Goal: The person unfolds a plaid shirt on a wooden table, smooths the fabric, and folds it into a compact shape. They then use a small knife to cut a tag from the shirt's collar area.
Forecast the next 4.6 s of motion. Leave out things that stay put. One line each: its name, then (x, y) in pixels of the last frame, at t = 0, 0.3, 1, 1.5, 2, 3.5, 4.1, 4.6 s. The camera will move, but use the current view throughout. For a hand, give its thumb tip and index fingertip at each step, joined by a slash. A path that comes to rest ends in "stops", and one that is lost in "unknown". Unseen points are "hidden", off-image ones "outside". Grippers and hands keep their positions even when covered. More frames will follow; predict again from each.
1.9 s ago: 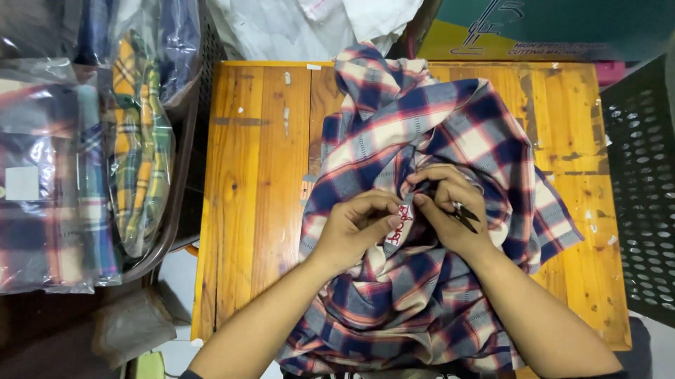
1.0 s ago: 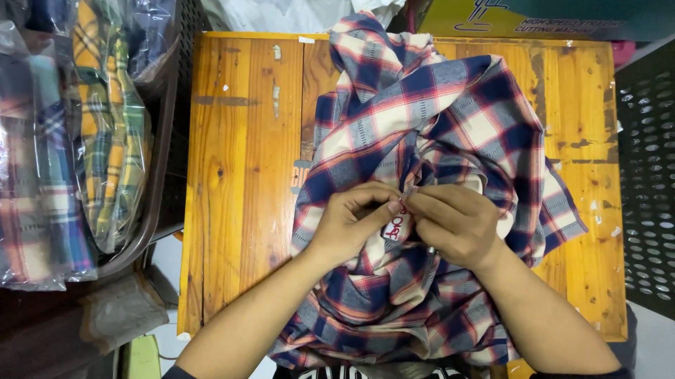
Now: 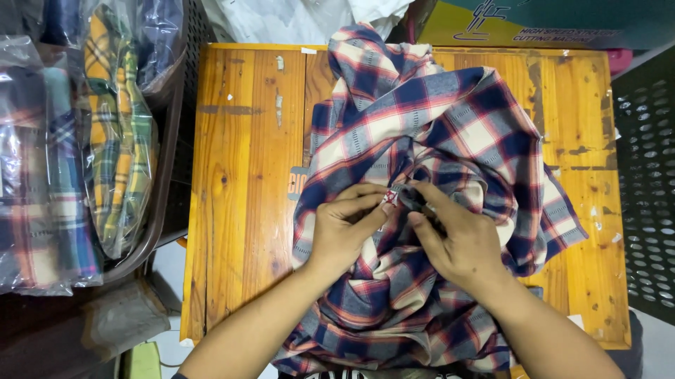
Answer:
small black thread snips: (420, 206) (409, 203) (406, 201) (403, 201) (407, 198) (407, 200) (409, 197) (403, 202)
right hand: (418, 216)/(417, 186) (410, 215)/(407, 186) (405, 212)/(402, 185) (406, 214)/(400, 191) (411, 210)/(405, 187) (416, 207)/(404, 189) (420, 207)/(409, 189) (414, 208)/(400, 190)

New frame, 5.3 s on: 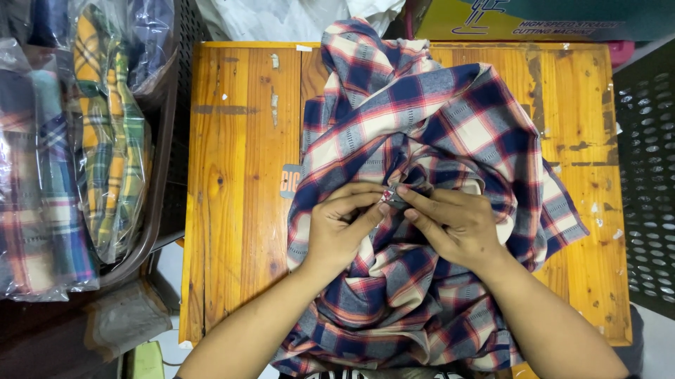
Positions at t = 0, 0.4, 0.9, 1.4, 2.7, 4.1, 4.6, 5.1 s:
small black thread snips: (402, 201) (404, 201) (402, 201) (405, 200) (450, 194) (414, 200) stops
right hand: (412, 208)/(398, 192) (414, 208)/(400, 194) (413, 209)/(400, 193) (413, 208)/(402, 193) (429, 194)/(425, 189) (409, 206)/(419, 199) stops

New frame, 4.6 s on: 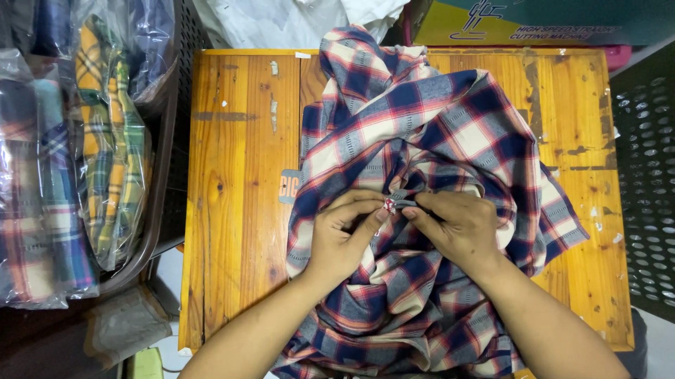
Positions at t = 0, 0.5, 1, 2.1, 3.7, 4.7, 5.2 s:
small black thread snips: (409, 203) (411, 208) (409, 208) (416, 206) (436, 198) (426, 224) (414, 240)
left hand: (388, 209)/(389, 207) (387, 210)/(388, 209) (390, 212)/(391, 210) (388, 211)/(389, 209) (533, 358)/(528, 357) (392, 222)/(385, 209) (390, 221)/(383, 200)
right hand: (407, 210)/(414, 203) (406, 214)/(414, 207) (407, 213)/(415, 206) (408, 213)/(421, 198) (400, 197)/(399, 194) (436, 210)/(411, 231) (414, 217)/(405, 247)

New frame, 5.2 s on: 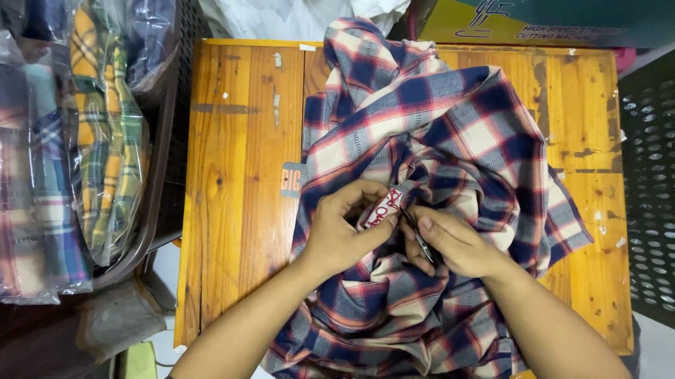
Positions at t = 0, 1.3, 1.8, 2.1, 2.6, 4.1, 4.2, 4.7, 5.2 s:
small black thread snips: (420, 239) (423, 237) (423, 236) (423, 235) (423, 230) (415, 219) (414, 218) (412, 217) (407, 212)
right hand: (421, 216)/(410, 246) (422, 214)/(411, 247) (424, 212)/(412, 244) (422, 211)/(411, 245) (424, 209)/(412, 238) (419, 208)/(416, 237) (420, 208)/(414, 237) (418, 210)/(413, 237) (414, 211)/(408, 230)

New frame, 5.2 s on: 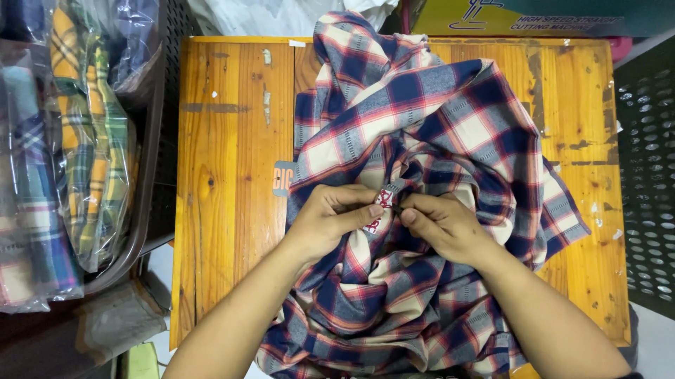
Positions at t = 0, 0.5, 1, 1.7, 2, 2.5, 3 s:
left hand: (383, 210)/(390, 200) (384, 210)/(389, 200) (386, 211)/(389, 201) (384, 213)/(384, 206) (384, 212)/(384, 207) (385, 212)/(386, 206) (384, 212)/(380, 212)
right hand: (407, 209)/(402, 228) (406, 207)/(399, 225) (407, 210)/(404, 228) (405, 208)/(403, 230) (409, 206)/(406, 230) (408, 209)/(404, 230) (405, 215)/(416, 228)

